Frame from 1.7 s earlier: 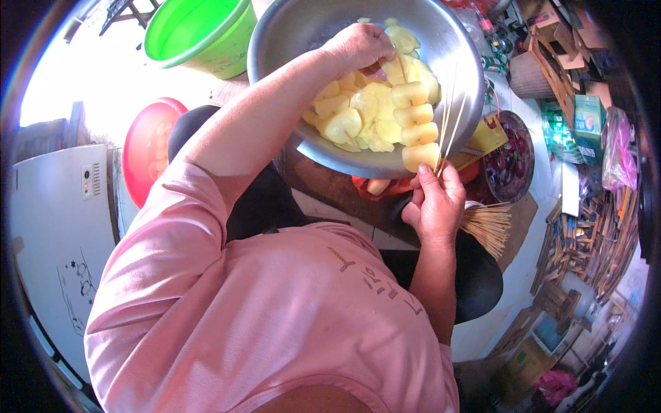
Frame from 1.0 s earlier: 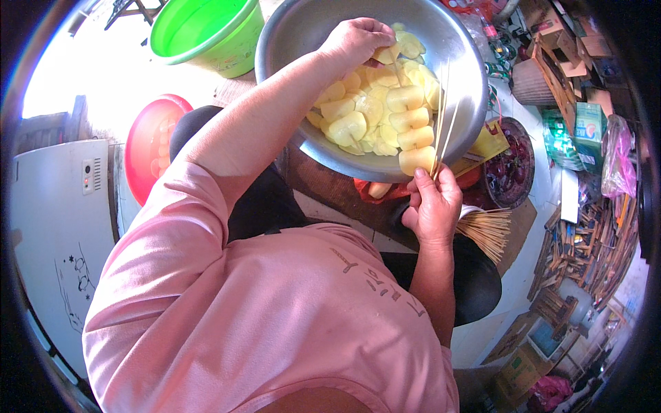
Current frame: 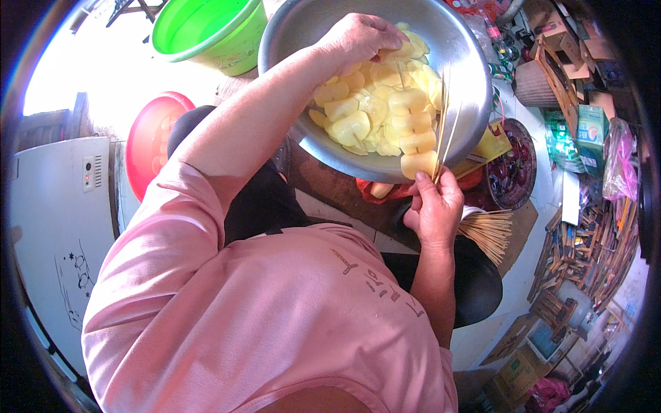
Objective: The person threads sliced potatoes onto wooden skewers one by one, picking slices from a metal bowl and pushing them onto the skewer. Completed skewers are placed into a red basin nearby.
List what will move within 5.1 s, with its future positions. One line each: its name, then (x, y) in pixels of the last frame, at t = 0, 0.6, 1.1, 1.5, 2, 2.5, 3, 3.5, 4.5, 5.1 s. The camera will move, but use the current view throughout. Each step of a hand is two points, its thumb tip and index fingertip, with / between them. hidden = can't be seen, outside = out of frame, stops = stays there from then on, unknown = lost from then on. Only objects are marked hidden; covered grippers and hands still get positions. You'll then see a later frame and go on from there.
wooden skewer loaded with potato slices: (413, 125) (412, 124) (414, 121) (445, 120) (443, 122) (439, 121) (429, 123) (418, 122) (410, 124) (416, 123)
few spare bare skewers: (446, 128) (439, 129) (445, 127) (480, 130) (480, 134) (477, 131) (469, 132) (455, 130) (438, 128) (448, 129)
potato slice: (393, 49) (400, 56) (409, 82) (443, 85) (439, 86) (434, 84) (424, 85) (408, 83) (404, 83) (413, 85)
potato slice: hidden hidden hidden hidden hidden hidden (401, 83) (394, 36) (398, 54) (411, 68)
left hand: (401, 42)/(403, 42) (398, 45)/(399, 49) (412, 68)/(405, 75) (401, 105)/(398, 93) (404, 129)/(415, 129) (415, 132)/(418, 123) (401, 79)/(405, 70) (390, 30)/(390, 26) (394, 34)/(398, 39) (411, 55)/(409, 61)
right hand: (421, 172)/(419, 169) (416, 172)/(415, 169) (419, 170)/(417, 168) (445, 169)/(444, 166) (445, 171)/(443, 168) (444, 169)/(442, 168) (437, 172)/(436, 169) (428, 173)/(426, 171) (417, 173)/(417, 169) (420, 175)/(420, 170)

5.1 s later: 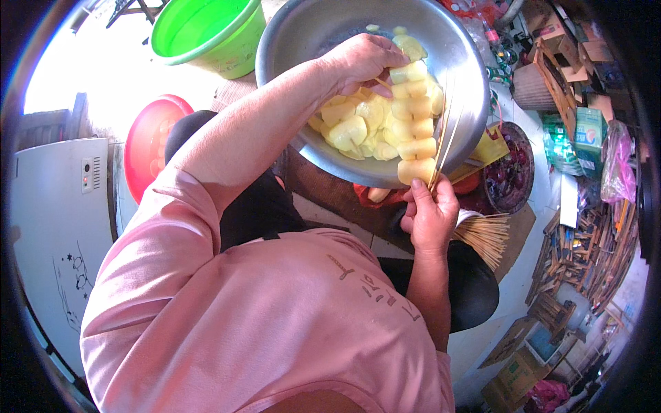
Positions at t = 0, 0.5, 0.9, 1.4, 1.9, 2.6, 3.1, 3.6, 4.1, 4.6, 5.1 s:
wooden skewer loaded with potato slices: (413, 128) (436, 124) (442, 126) (424, 126) (413, 124) (407, 127) (406, 130) (414, 126) (405, 128) (407, 118) (388, 121)
few spare bare skewers: (445, 134) (475, 136) (478, 139) (459, 142) (446, 135) (432, 135) (429, 135) (439, 132) (431, 131) (436, 132) (419, 129)
potato slice: (410, 90) (432, 86) (439, 89) (419, 92) (408, 87) (405, 90) (407, 94) (413, 91) hidden hidden hidden
potato slice: (408, 72) (430, 70) (437, 76) (416, 76) (405, 70) (404, 72) (408, 77) (413, 78) hidden hidden hidden
potato slice: hidden hidden hidden hidden (400, 43) (403, 53) (408, 58) (413, 64) (401, 65) (395, 56) (380, 60)
left hand: (409, 60)/(407, 66) (394, 43)/(391, 48) (383, 72)/(375, 64) (397, 66)/(393, 59) (398, 45)/(395, 35) (400, 42)/(400, 40) (406, 52)/(405, 54) (414, 57)/(411, 54) (419, 88)/(412, 83) (409, 92)/(415, 87) (392, 111)/(395, 105)
right hand: (417, 180)/(417, 175) (441, 176)/(437, 176) (443, 175)/(440, 177) (431, 177)/(429, 175) (419, 175)/(419, 172) (410, 178)/(410, 175) (406, 181)/(407, 176) (412, 177)/(412, 176) (406, 177)/(406, 174) (406, 172)/(407, 171) (389, 178)/(391, 176)

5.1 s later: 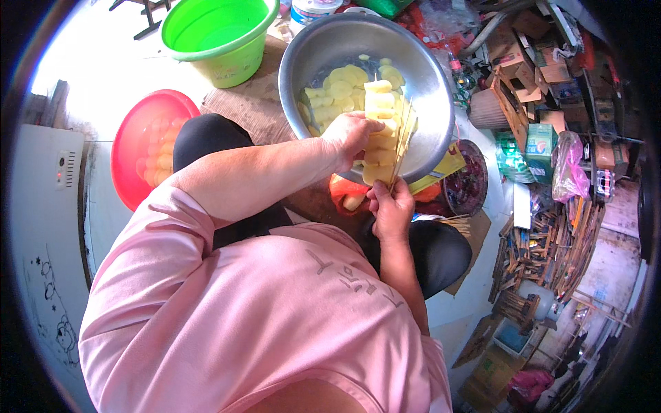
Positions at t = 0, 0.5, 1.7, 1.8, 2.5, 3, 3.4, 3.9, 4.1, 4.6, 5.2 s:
wooden skewer loaded with potato slices: (381, 134) (379, 133) (343, 116) (328, 118) (359, 119) stops
few spare bare skewers: (402, 142) (405, 143) (383, 110) (358, 102) (402, 120) (423, 135) (424, 133) (421, 133) (419, 133) (421, 134) (425, 138)
potato slice: (378, 87) (385, 85) (336, 80) hidden hidden hidden hidden hidden hidden hidden hidden
potato slice: hidden hidden hidden hidden hidden hidden (381, 86) (382, 75) (386, 82) (381, 87) (395, 132)
left hand: (386, 127)/(385, 123) (390, 137)/(394, 122) (342, 32)/(341, 29) (341, 34)/(339, 30) (346, 66)/(346, 64) (342, 84)/(339, 82) (385, 82)/(386, 77) (386, 70)/(382, 66) (389, 81)/(386, 76) (383, 77)/(386, 75) (395, 123)/(392, 124)
right hand: (377, 181)/(378, 180) (379, 181)/(380, 180) (373, 148)/(373, 150) (361, 143)/(359, 146) (395, 164)/(389, 160) (405, 171)/(401, 166) stops

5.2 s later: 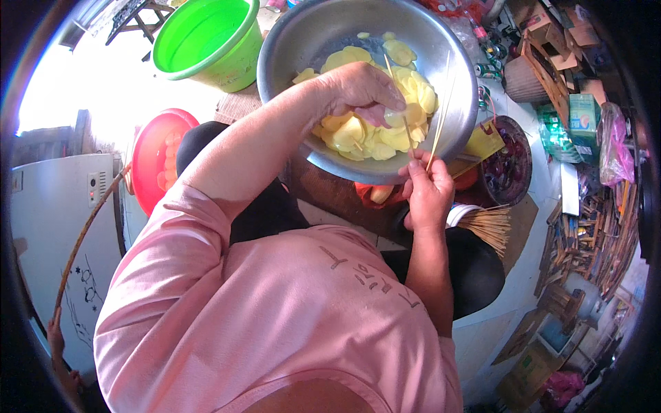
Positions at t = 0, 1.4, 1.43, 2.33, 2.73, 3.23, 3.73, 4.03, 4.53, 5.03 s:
wooden skewer: (401, 105) (421, 104) (421, 104) (384, 98) (386, 98) (390, 101) (386, 102) (381, 102) (386, 104) (403, 92)
few spare bare skewers: (441, 119) (454, 129) (454, 129) (428, 111) (430, 112) (432, 113) (426, 109) (423, 105) (426, 117) (436, 126)
potato slice: (404, 116) (424, 157) (424, 157) (401, 158) (403, 158) (404, 160) (399, 157) (395, 158) (400, 163) (408, 159)
potato slice: hidden hidden hidden (355, 25) (359, 22) (377, 39) (373, 40) (368, 39) (370, 44) (408, 138)
left hand: (401, 105)/(400, 106) (390, 115)/(390, 107) (391, 112)/(391, 106) (350, 18)/(348, 14) (353, 13)/(352, 11) (370, 29)/(373, 27) (361, 25)/(364, 28) (355, 23)/(360, 28) (364, 27)/(368, 32) (412, 126)/(406, 129)
right hand: (414, 159)/(411, 154) (426, 164)/(422, 158) (425, 163)/(421, 159) (404, 164)/(399, 160) (404, 165)/(400, 160) (404, 165)/(401, 161) (400, 164)/(396, 159) (400, 166)/(394, 161) (401, 170)/(400, 163) (410, 163)/(406, 158)

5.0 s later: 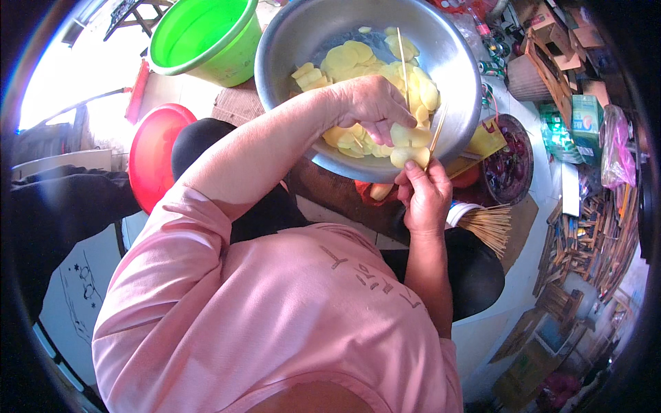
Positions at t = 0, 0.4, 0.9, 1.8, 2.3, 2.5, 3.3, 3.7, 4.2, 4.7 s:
wooden skewer: (406, 89) (415, 90) (405, 93) (386, 96) (386, 99) (383, 99) (406, 99) (425, 96) (419, 100) (416, 103)
few spare bare skewers: (439, 124) (448, 125) (440, 126) (425, 112) (422, 110) (418, 109) (445, 112) (461, 118) (455, 120) (453, 117)
potato slice: (410, 157) (418, 154) (412, 156) (400, 160) (398, 160) (396, 161) (412, 155) (425, 155) (421, 158) (419, 158)
potato slice: (410, 135) (419, 130) (411, 133) (397, 136) (395, 137) (393, 137) (411, 133) (426, 133) (421, 136) (419, 136)
potato slice: hidden hidden (378, 84) (360, 23) (369, 37) (366, 39) (408, 110) (425, 111) (420, 114) (417, 114)
left hand: (414, 124)/(408, 126) (383, 86)/(379, 79) (377, 83)/(375, 76) (362, 14)/(363, 15) (365, 24)/(373, 28) (363, 24)/(370, 29) (397, 70)/(393, 75) (340, 47)/(333, 46) (331, 66)/(331, 56) (343, 89)/(347, 81)
right hand: (411, 161)/(408, 156) (420, 158)/(415, 155) (414, 162)/(410, 159) (400, 166)/(399, 161) (399, 167)/(397, 162) (397, 168)/(395, 163) (413, 161)/(410, 156) (425, 160)/(423, 156) stops

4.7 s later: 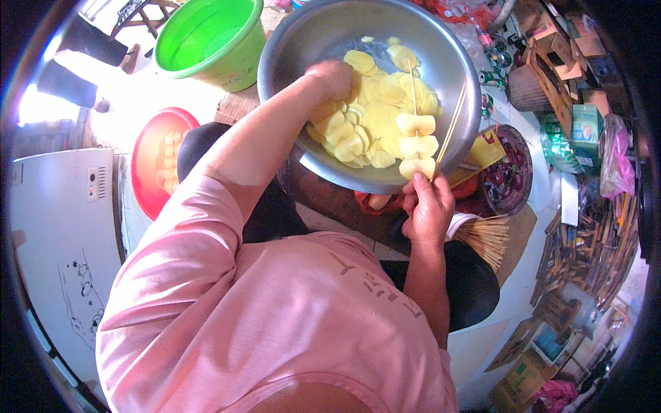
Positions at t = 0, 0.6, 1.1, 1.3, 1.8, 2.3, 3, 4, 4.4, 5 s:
wooden skewer: (415, 114) (397, 115) (393, 113) (393, 113) (392, 113) (393, 113) (404, 112) (432, 114) (436, 116) (463, 125)
few spare bare skewers: (451, 128) (436, 126) (434, 125) (434, 125) (433, 125) (432, 125) (434, 128) (469, 132) (471, 133) (495, 141)
potato slice: (417, 168) (405, 171) (404, 172) (404, 172) (403, 173) (403, 174) (407, 174) (430, 167) (434, 168) (455, 170)
potato slice: (417, 147) (403, 148) (401, 149) (401, 149) (400, 150) (401, 151) (407, 151) (433, 146) (435, 146) (460, 150)
potato slice: (416, 125) (398, 125) (396, 127) (395, 127) (395, 127) (395, 128) (405, 129) (433, 124) (435, 125) (463, 131)
potato slice: hidden (376, 56) (370, 41) (372, 41) (371, 44) (376, 51) (404, 108) (433, 106) (435, 107) (466, 116)
left hand: (343, 98)/(347, 90) (373, 50)/(375, 51) (365, 35)/(369, 32) (369, 41)/(368, 33) (373, 48)/(372, 38) (373, 39)/(377, 39) (405, 95)/(404, 98) (380, 127)/(373, 98) (383, 109)/(386, 95) (392, 140)/(400, 137)
right hand: (418, 173)/(417, 169) (407, 176)/(405, 173) (406, 177)/(402, 173) (405, 178)/(402, 175) (404, 178)/(401, 173) (404, 180)/(402, 171) (406, 178)/(404, 172) (433, 172)/(429, 167) (435, 172)/(432, 168) (455, 175)/(452, 175)

